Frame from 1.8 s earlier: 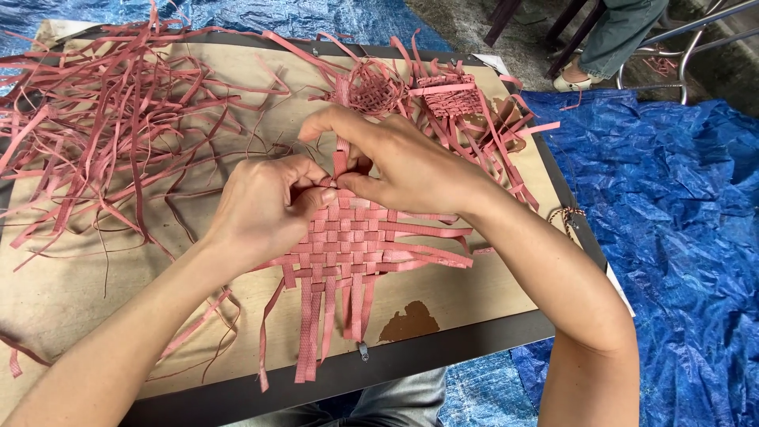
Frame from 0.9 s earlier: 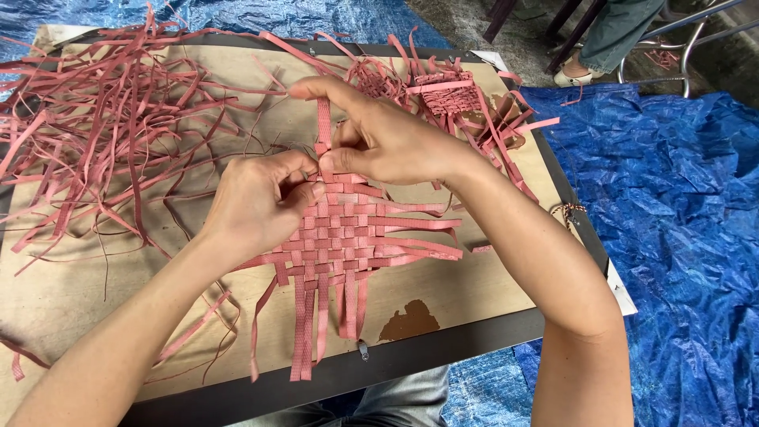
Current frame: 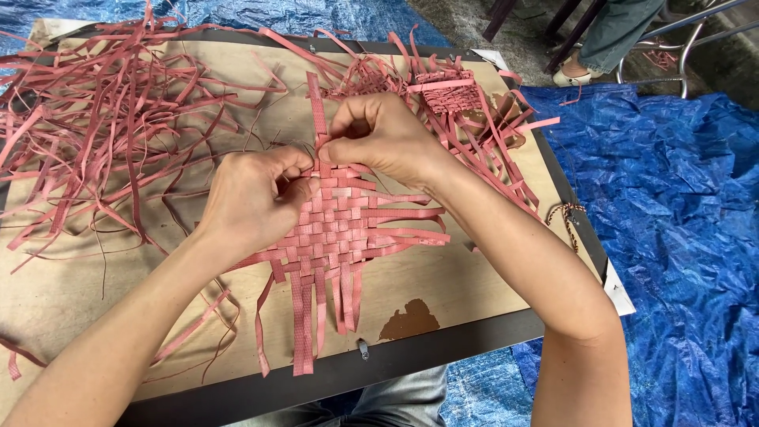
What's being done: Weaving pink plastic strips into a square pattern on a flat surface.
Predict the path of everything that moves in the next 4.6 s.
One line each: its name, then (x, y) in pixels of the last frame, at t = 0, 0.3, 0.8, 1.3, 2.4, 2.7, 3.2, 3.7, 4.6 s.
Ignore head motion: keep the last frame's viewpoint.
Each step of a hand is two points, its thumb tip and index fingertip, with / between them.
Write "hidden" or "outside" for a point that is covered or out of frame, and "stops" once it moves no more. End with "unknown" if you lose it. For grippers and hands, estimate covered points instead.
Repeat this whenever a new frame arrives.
pink woven strip mat: (323, 224) (324, 227) (321, 228) (320, 228) (320, 227) (317, 225) (315, 225) (313, 228) (309, 209)
left hand: (302, 185)/(311, 180) (305, 184)/(317, 179) (304, 188)/(316, 178) (302, 188)/(313, 176) (300, 181)/(317, 179) (288, 184)/(300, 187) (289, 186)/(297, 192) (293, 195)/(289, 200) (278, 164)/(295, 151)
right hand: (333, 153)/(326, 138) (331, 157)/(317, 149) (325, 155)/(310, 152) (366, 141)/(342, 149) (346, 140)/(329, 152) (332, 147)/(328, 152) (332, 154)/(334, 157) (348, 143)/(332, 136) (332, 158)/(329, 159)

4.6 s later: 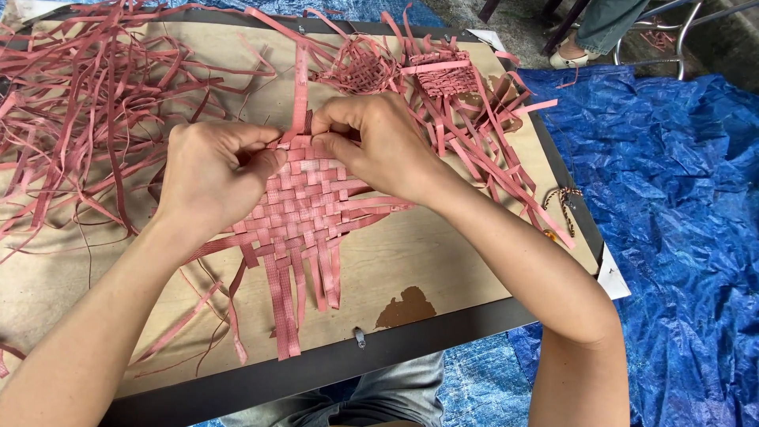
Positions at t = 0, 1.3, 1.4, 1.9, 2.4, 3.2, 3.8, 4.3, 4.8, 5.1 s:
pink woven strip mat: (296, 199) (299, 203) (297, 204) (295, 214) (291, 218) (294, 246) (289, 276) (294, 235) (287, 224) (288, 221)
left hand: (263, 153)/(280, 138) (295, 143)/(297, 127) (290, 135)/(281, 153) (287, 150)/(287, 145) (282, 154)/(291, 144) (310, 173)/(320, 167) (305, 189)/(318, 178) (306, 167)/(308, 170) (279, 159)/(261, 182) (281, 148)/(268, 169)
right hand: (319, 145)/(315, 146) (302, 134)/(314, 140) (306, 135)/(298, 139) (309, 138)/(301, 141) (315, 137)/(299, 131) (317, 118)/(319, 128) (311, 151)/(298, 141) (341, 159)/(345, 168) (335, 168)/(316, 169) (311, 174)/(303, 157)

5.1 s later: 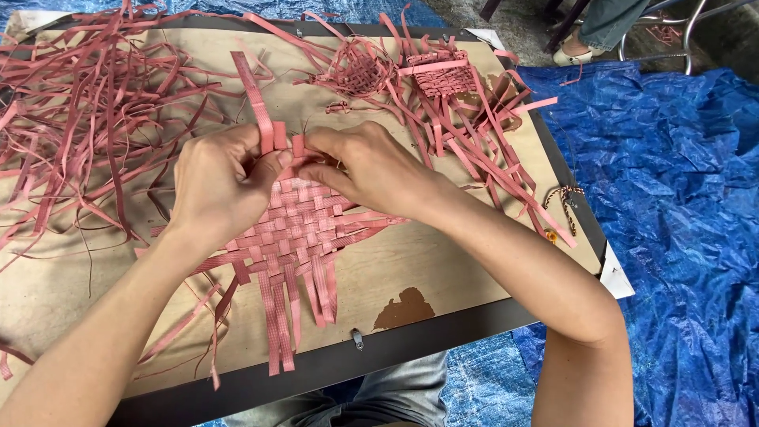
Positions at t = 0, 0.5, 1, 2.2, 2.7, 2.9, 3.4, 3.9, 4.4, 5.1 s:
pink woven strip mat: (287, 222) (284, 221) (283, 226) (281, 232) (278, 238) (279, 240) (285, 251) (292, 249) (288, 242) (283, 241)
left hand: (279, 151)/(267, 171) (275, 152)/(279, 145) (280, 156)/(276, 165) (285, 168)/(274, 172) (290, 172)/(271, 185) (293, 174)/(278, 184) (296, 183)/(282, 194) (301, 186)/(293, 190) (292, 183)/(285, 178) (285, 182)/(274, 186)
right hand: (309, 176)/(301, 159) (302, 170)/(300, 181) (298, 168)/(302, 179) (295, 158)/(337, 178) (308, 166)/(287, 161) (297, 181)/(290, 184) (311, 190)/(318, 188) (323, 188)/(331, 188) (310, 185)/(303, 178) (303, 166)/(288, 162)

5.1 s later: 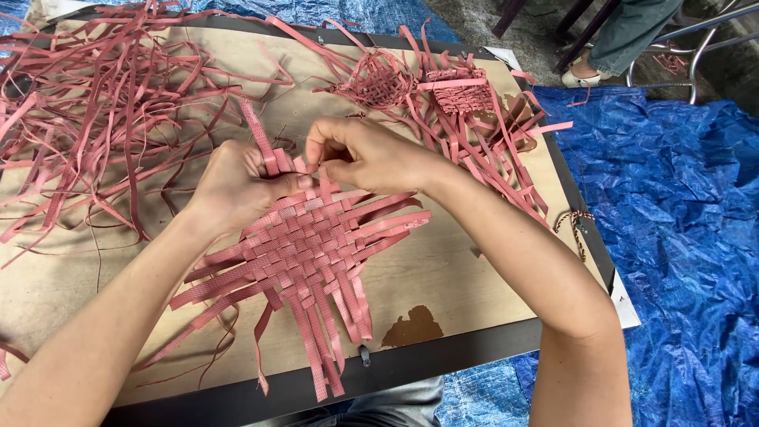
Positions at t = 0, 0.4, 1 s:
right hand: (328, 171)/(314, 166) (324, 162)/(309, 161) (320, 155)/(314, 155)

